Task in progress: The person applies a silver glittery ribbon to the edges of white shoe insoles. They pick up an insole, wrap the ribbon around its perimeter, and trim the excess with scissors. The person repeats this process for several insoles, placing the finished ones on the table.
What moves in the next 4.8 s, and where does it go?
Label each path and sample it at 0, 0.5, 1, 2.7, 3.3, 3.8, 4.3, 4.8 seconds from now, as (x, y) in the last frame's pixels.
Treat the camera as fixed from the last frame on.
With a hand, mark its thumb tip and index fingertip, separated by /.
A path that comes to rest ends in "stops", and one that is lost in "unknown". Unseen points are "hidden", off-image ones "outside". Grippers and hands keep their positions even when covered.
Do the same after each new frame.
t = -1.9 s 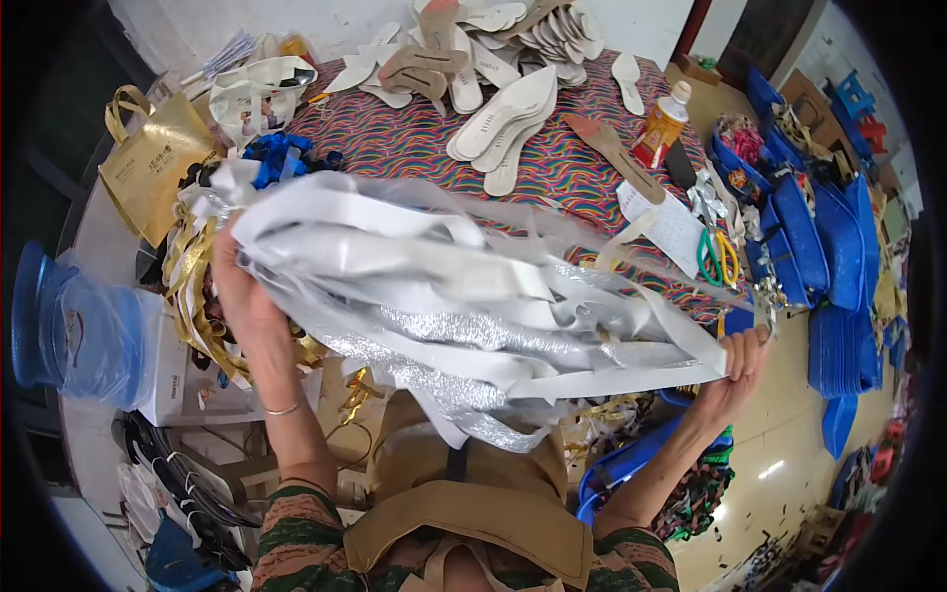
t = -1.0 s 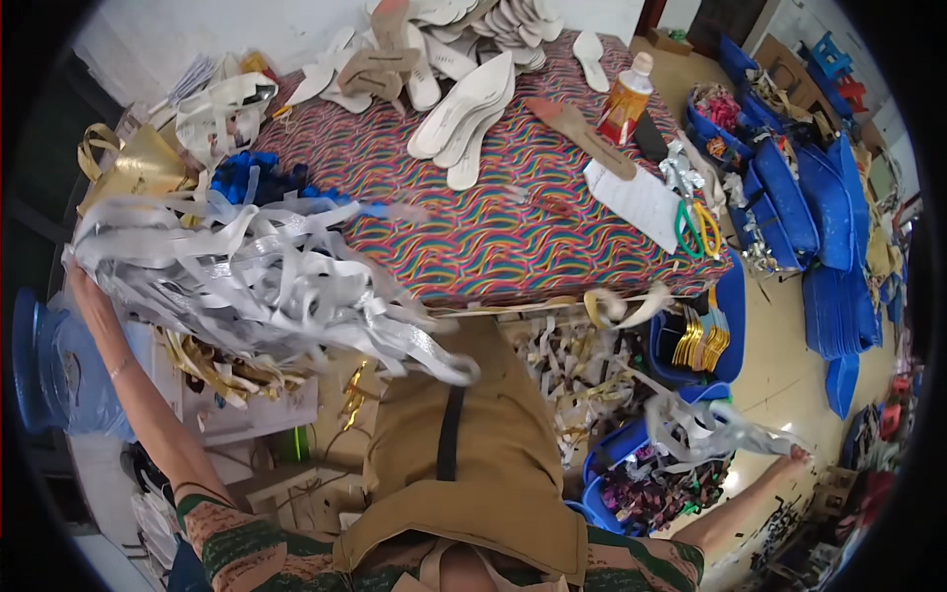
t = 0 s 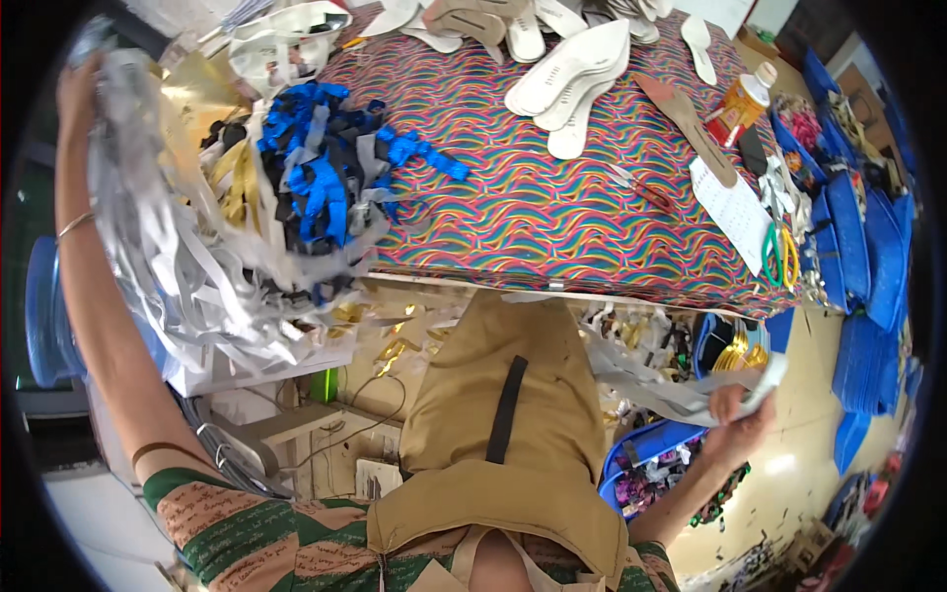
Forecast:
large bundle of silver ribbons: (224, 208) (246, 194) stops
small bunch of silver ribbons: (695, 397) (641, 313) (643, 357) (612, 285) (644, 262) (688, 299) (572, 347) (503, 361)
right hand: (773, 389)/(754, 370) (636, 332)/(643, 305) (635, 362)/(648, 341) (610, 285)/(623, 260) (680, 272)/(681, 237) (806, 262)/(813, 239) (830, 285)/(828, 285) (662, 423)/(668, 405)

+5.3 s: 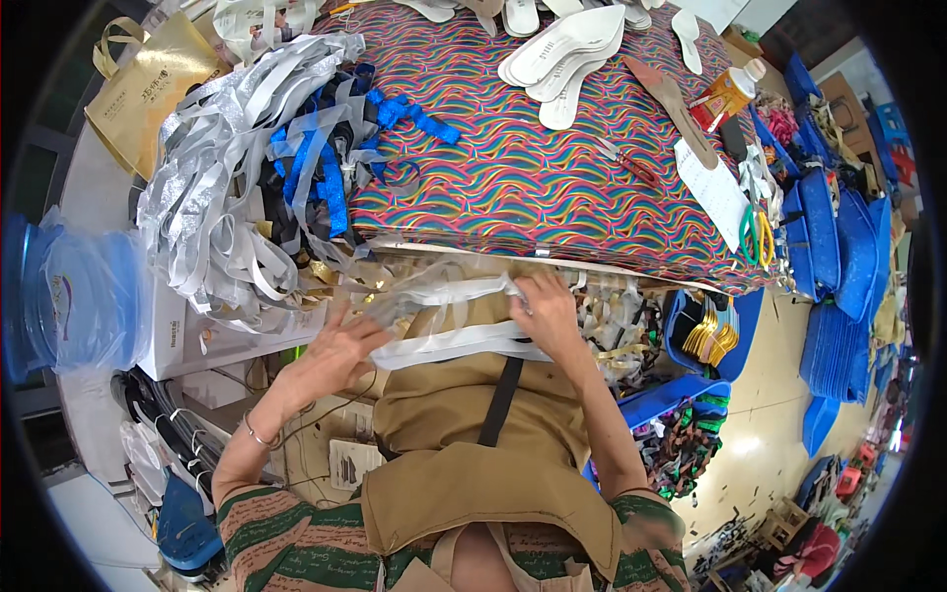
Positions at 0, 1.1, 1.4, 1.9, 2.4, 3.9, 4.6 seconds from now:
small bunch of silver ribbons: (451, 323) (559, 303) (590, 292) (559, 282) (569, 282) (560, 299) (568, 296)
green and yellow scissors: (755, 229) (755, 229) (755, 229) (757, 223) (672, 307) (614, 314) (630, 313)
left hand: (375, 358)/(387, 342) (568, 261)/(583, 249) (489, 260)/(497, 235) (539, 214)/(562, 190) (582, 230)/(588, 220) (595, 253)/(589, 255) (595, 256)/(592, 251)
right hand: (518, 302)/(518, 281) (601, 290)/(608, 272) (736, 247)/(734, 241) (752, 237)/(769, 219) (657, 330)/(644, 284) (600, 321)/(607, 299) (614, 328)/(631, 286)

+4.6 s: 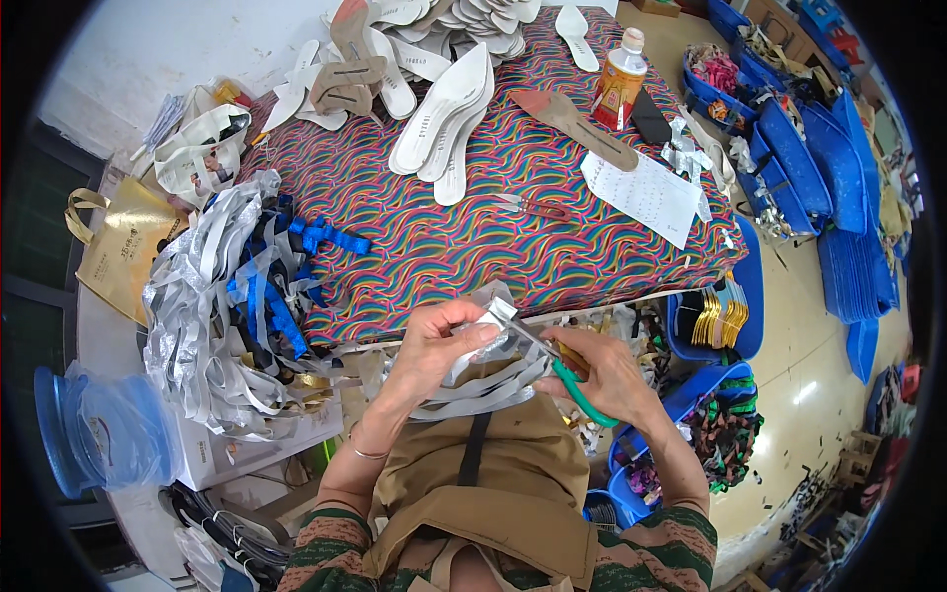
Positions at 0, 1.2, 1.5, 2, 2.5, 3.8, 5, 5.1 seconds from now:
small bunch of silver ribbons: (476, 373) (483, 382) (483, 386) (488, 376) (459, 378) (468, 469) (252, 454) (256, 466)
green and yellow scissors: (559, 364) (571, 366) (568, 369) (646, 247) (661, 221) stops
left hand: (492, 330)/(495, 323) (523, 345)/(525, 345) (530, 351)/(534, 349) (491, 338)/(505, 342) (418, 357)/(432, 356) (152, 428)/(158, 434) (180, 457)/(180, 441) (193, 450)/(193, 435)
right hand: (539, 387)/(554, 339) (549, 388)/(556, 331) (547, 387)/(552, 341) (643, 262)/(660, 227) (476, 357)/(455, 323) (819, 335)/(816, 338) (309, 445)/(305, 440) (305, 428)/(306, 432)

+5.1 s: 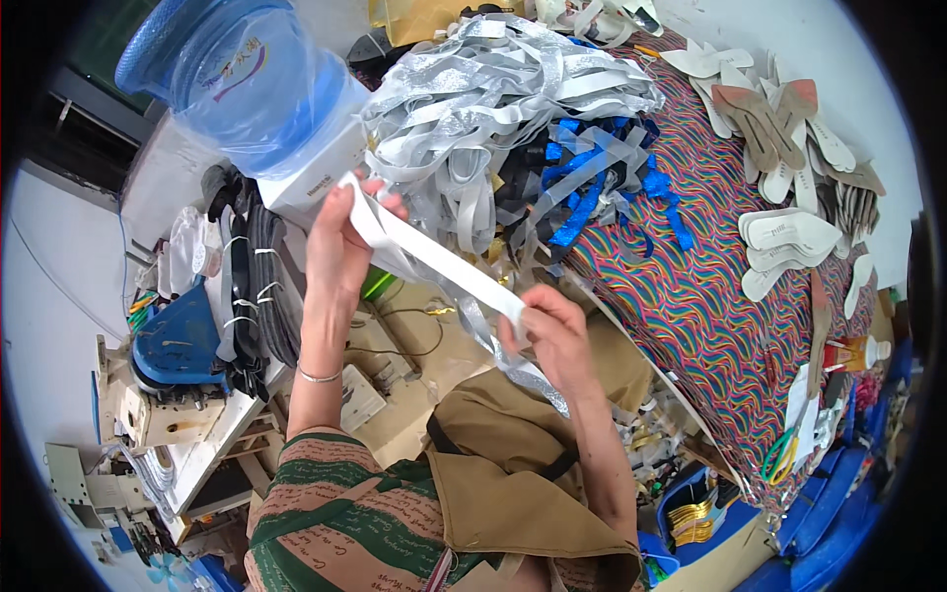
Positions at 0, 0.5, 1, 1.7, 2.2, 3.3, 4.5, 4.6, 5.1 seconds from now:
small bunch of silver ribbons: (473, 311) (541, 366) (578, 392) stops
single silver ribbon strip: (459, 274) (757, 345) (785, 512) (712, 386) (761, 409) (745, 412) (742, 434) (740, 439) (781, 533)
white insole with brown and red underside: (818, 326) (818, 326) (818, 326) (818, 326) (818, 326) (817, 333) (735, 423) (751, 433) (717, 387)
left hand: (349, 188)/(365, 174) (442, 266)/(447, 256) (451, 291)/(443, 280) (754, 346)/(765, 322) (775, 400)/(784, 383) (810, 294)/(810, 297) (746, 366)/(742, 391) (754, 394)/(753, 410) (734, 381)/(736, 380)
right hand: (522, 313)/(513, 314) (825, 352)/(811, 334) unknown

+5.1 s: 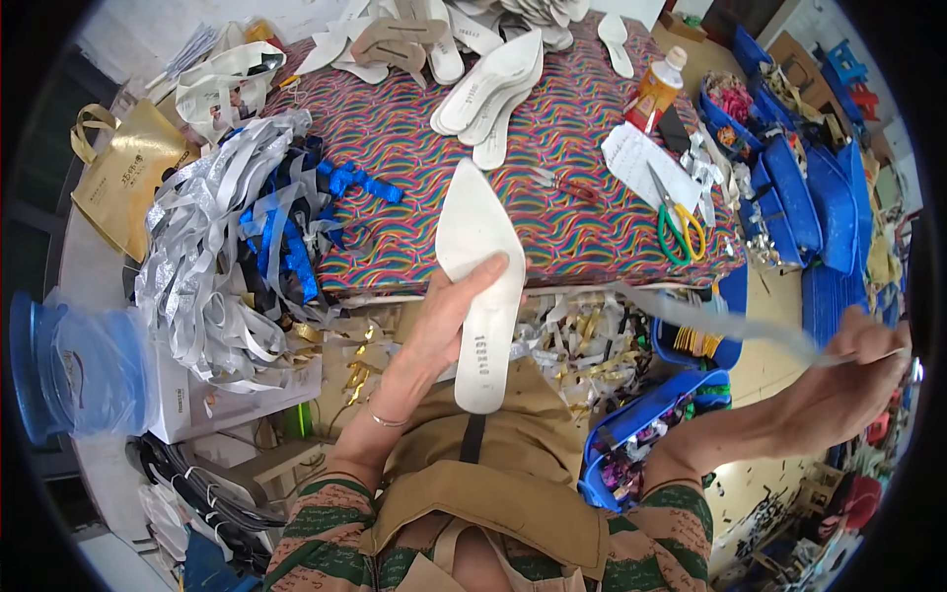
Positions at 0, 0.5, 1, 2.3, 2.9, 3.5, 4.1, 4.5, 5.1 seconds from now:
single silver ribbon strip: (710, 320) (526, 285) (529, 294) (519, 273) (546, 324) (541, 289) (497, 289) (506, 286) (535, 306)
white insole with brown and red underside: (482, 281) (475, 301) (478, 296) (476, 240) (492, 242) (509, 267) (435, 214) (440, 244) (510, 318)
left hand: (500, 258)/(512, 251) (494, 287)/(500, 279) (502, 283)/(508, 271) (497, 248)/(525, 257) (525, 266)/(540, 284) (548, 314)/(554, 309) (467, 215)/(479, 215) (470, 235)/(488, 238) (515, 377)/(515, 316)
right hand: (894, 353)/(877, 344) (535, 279)/(523, 266) (542, 283)/(529, 275) (525, 319)/(518, 307) (567, 273)/(550, 283) (542, 262)/(545, 261) (531, 361)/(530, 333) (529, 337)/(530, 342) (559, 325)/(565, 334)

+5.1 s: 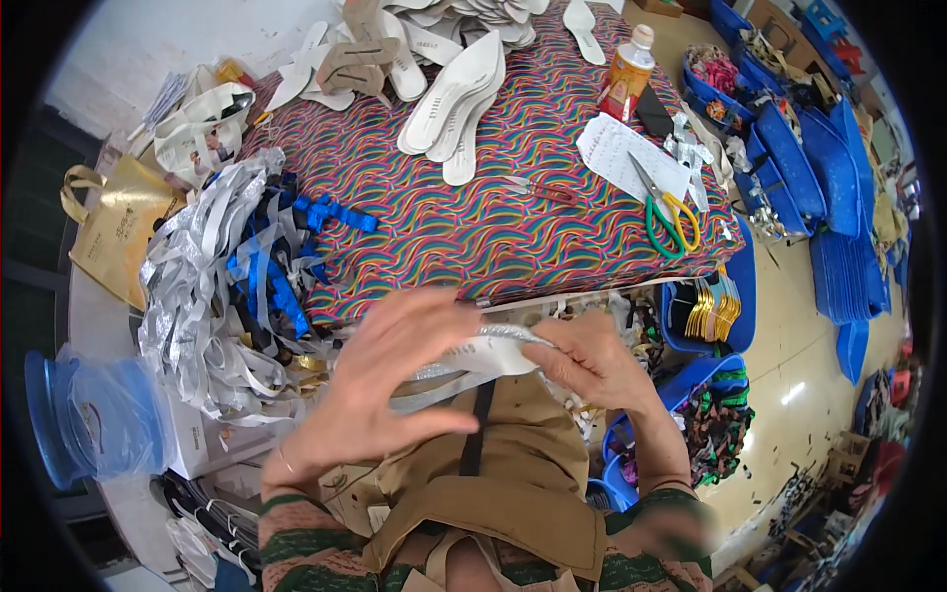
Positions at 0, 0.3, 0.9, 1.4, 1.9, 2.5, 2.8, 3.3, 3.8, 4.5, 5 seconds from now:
single silver ribbon strip: (503, 332) (496, 377) (520, 350) (441, 267) (421, 240) (470, 321) (464, 338) (310, 349) (347, 323) (370, 324) (369, 340)
white insole with brown and red underside: (466, 355) (489, 380) (513, 354) (465, 356) (455, 350) (409, 299) (382, 297) (145, 313) (273, 335) (297, 362) (313, 377)
small red thread snips: (542, 189) (542, 189) (542, 189) (542, 189) (542, 189) (542, 189) (542, 189) (542, 189) (528, 197) (393, 380) (366, 355)
left hand: (486, 410)/(480, 347) (458, 390)/(456, 360) (485, 393)/(489, 375) (473, 303)/(495, 281) (445, 273)/(477, 275) (441, 310)/(457, 293) (412, 302)/(428, 293) (118, 277)/(124, 269) (256, 299)/(267, 297) (268, 335)/(281, 333) (286, 357)/(297, 353)
right hand: (529, 350)/(540, 356) (541, 357)/(522, 380) (586, 324)/(591, 315) (490, 351)/(497, 348) (487, 370)/(492, 361) (508, 341)/(495, 312) (502, 364)/(492, 344) (429, 397)/(415, 398) (546, 205)/(540, 189) (396, 362)/(369, 372) (381, 366)/(364, 365)

